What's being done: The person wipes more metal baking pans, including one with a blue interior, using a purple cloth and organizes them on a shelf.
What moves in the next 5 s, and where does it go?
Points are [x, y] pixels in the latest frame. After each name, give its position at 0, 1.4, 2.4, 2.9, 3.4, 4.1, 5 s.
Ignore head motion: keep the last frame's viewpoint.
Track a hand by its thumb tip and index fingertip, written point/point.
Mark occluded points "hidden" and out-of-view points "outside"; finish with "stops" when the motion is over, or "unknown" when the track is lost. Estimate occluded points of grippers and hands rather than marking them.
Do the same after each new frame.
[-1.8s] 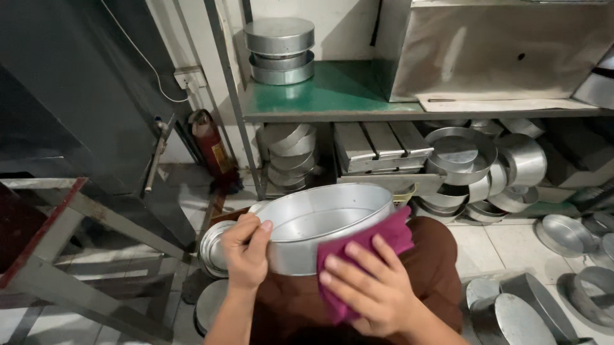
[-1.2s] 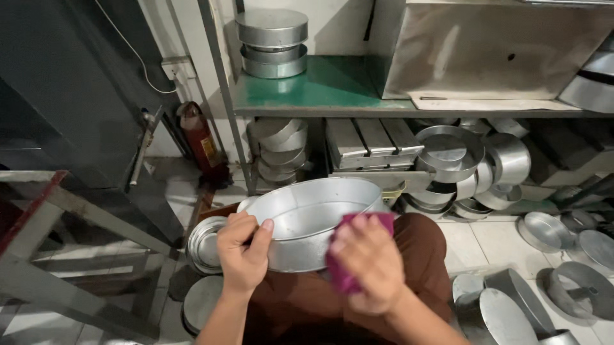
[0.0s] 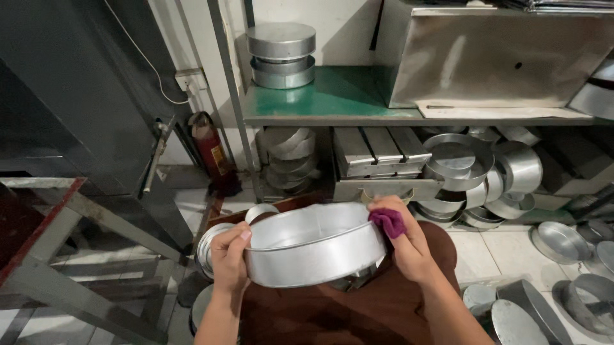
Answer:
round aluminum baking pan: [317, 244] [318, 227] [317, 200] [311, 210] [307, 219] [310, 229] [310, 233]
purple cloth: [387, 222] [370, 238] [335, 221] [336, 232] [338, 246] [359, 248] [362, 238]
left hand: [249, 231]/[237, 254] [299, 221]/[282, 251] [248, 229]/[233, 260] unknown
right hand: [387, 221]/[372, 210] [390, 259]/[364, 241] [302, 275]/[292, 275] unknown

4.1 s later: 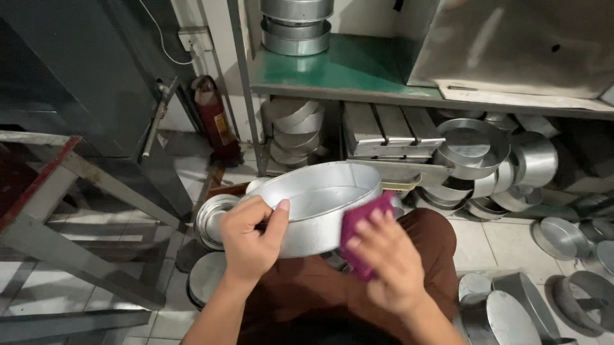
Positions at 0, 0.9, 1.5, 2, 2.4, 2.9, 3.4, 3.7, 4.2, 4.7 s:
round aluminum baking pan: [315, 209] [314, 213] [316, 223] [330, 212] [327, 214] [328, 207] [325, 213] [322, 198] [362, 218] [363, 210]
purple cloth: [365, 233] [368, 221] [385, 203] [374, 214] [364, 219] [353, 237] [388, 217] [389, 222] [370, 215] [351, 236]
left hand: [282, 203]/[263, 237] [281, 206]/[260, 237] [267, 202]/[252, 230] [336, 219]/[315, 219] [308, 199]/[285, 228] [300, 194]/[279, 228] [276, 200]/[266, 239] [263, 182]/[257, 221] [298, 195]/[315, 202] [287, 193]/[308, 197]
right hand: [376, 263]/[354, 241] [385, 244]/[367, 216] [386, 200]/[375, 177] [376, 210]/[365, 193] [377, 233]/[363, 208] [341, 272]/[321, 248] [406, 237]/[388, 207] [401, 234]/[391, 211] [356, 244]/[335, 227] [336, 266]/[318, 237]

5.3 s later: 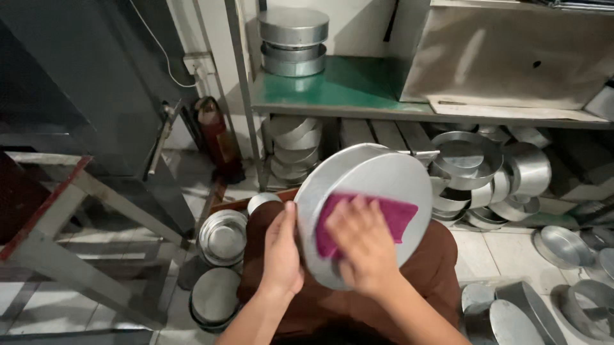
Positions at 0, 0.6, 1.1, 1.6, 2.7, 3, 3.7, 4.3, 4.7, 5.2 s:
round aluminum baking pan: [362, 217] [361, 217] [352, 209] [349, 215] [355, 215] [352, 213] [353, 206] [332, 193] [345, 196] [352, 193]
purple cloth: [365, 220] [389, 195] [372, 219] [378, 192] [363, 204] [371, 208] [368, 211] [348, 233] [340, 228] [331, 240]
left hand: [288, 204]/[309, 212] [284, 204]/[299, 219] [271, 198]/[289, 206] [275, 201]/[296, 210] [280, 201]/[302, 202] [279, 202]/[300, 206] [276, 199]/[296, 198] [255, 200]/[274, 190] [270, 200]/[294, 193] [268, 198]/[297, 192]
right hand: [344, 250]/[332, 220] [375, 217]/[365, 184] [354, 252]/[345, 216] [385, 210]/[386, 172] [382, 203]/[372, 182] [350, 231]/[365, 200] [351, 234]/[347, 209] [348, 254]/[328, 234] [335, 248]/[322, 223] [320, 267]/[299, 247]

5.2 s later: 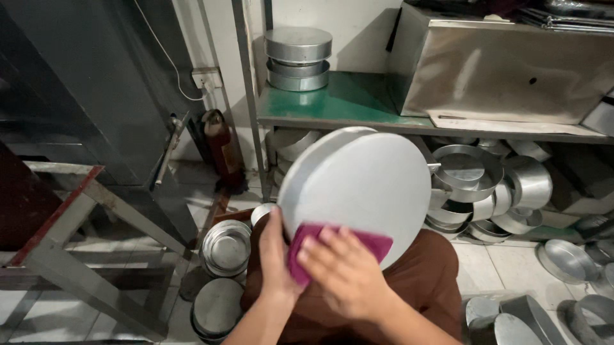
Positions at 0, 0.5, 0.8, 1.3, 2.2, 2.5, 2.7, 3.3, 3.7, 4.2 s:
round aluminum baking pan: [354, 203] [340, 195] [350, 202] [345, 200] [352, 231] [347, 218] [342, 220] [359, 233] [342, 240] [332, 231]
purple cloth: [334, 249] [343, 251] [370, 212] [373, 222] [376, 186] [409, 191] [389, 239] [420, 212] [371, 234] [368, 219]
left hand: [273, 207]/[301, 202] [256, 206]/[283, 196] [268, 212]/[290, 197] [259, 208]/[284, 195] [296, 221]/[290, 251] [277, 231]/[271, 258] [270, 228]/[265, 257] [320, 232]/[316, 226] [327, 226]/[317, 240] [320, 223]/[309, 233]
right hand: [323, 276]/[303, 256] [337, 272]/[317, 249] [369, 224]/[362, 192] [358, 244]/[348, 219] [392, 200]/[375, 179] [430, 185]/[408, 182] [399, 203]/[392, 204] [428, 195]/[417, 209] [355, 262]/[348, 237] [386, 238]/[374, 225]

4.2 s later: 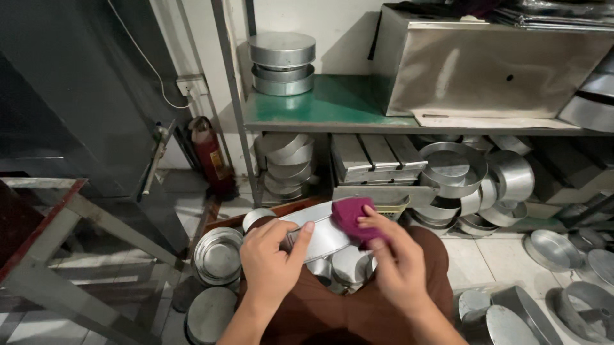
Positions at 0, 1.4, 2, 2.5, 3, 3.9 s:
round aluminum baking pan: [321, 233] [324, 231] [324, 230] [347, 223] [362, 226] [352, 226]
purple cloth: [357, 219] [413, 222] [358, 244] [372, 238] [368, 240] [373, 218]
left hand: [310, 226]/[299, 236] [305, 222]/[297, 237] [311, 227]/[300, 245] [277, 214]/[289, 237] [286, 214]/[301, 233] [279, 216]/[297, 237]
right hand: [375, 237]/[363, 225] [440, 207]/[431, 195] [352, 277]/[335, 250] [346, 274]/[354, 234] [345, 261]/[340, 232] [374, 226]/[381, 194]

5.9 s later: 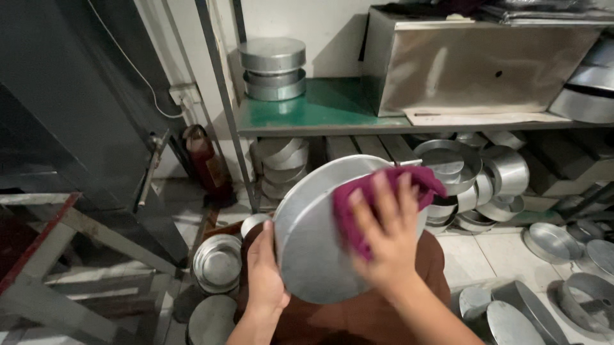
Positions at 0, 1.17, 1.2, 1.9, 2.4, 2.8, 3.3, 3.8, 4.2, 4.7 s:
round aluminum baking pan: [345, 228] [344, 224] [345, 223] [322, 212] [319, 202] [328, 204] [329, 204] [323, 205] [327, 202] [317, 200]
purple cloth: [382, 203] [374, 204] [355, 218] [367, 247] [346, 260] [323, 265] [348, 255] [365, 242] [353, 270] [360, 257]
left hand: [265, 223]/[284, 241] [261, 218]/[282, 215] [263, 218]/[283, 215] [239, 216]/[264, 208] [243, 218]/[265, 203] [249, 219]/[275, 213] [248, 219]/[269, 208] [244, 222]/[263, 208] [245, 219]/[266, 206] [240, 217]/[262, 201]
right hand: [340, 241]/[355, 196] [341, 257]/[336, 209] [332, 272]/[321, 221] [356, 287]/[342, 252] [335, 305]/[319, 262] [312, 307]/[293, 277] [338, 287]/[325, 253] [354, 272]/[348, 237] [346, 297]/[330, 271] [330, 297]/[333, 259]

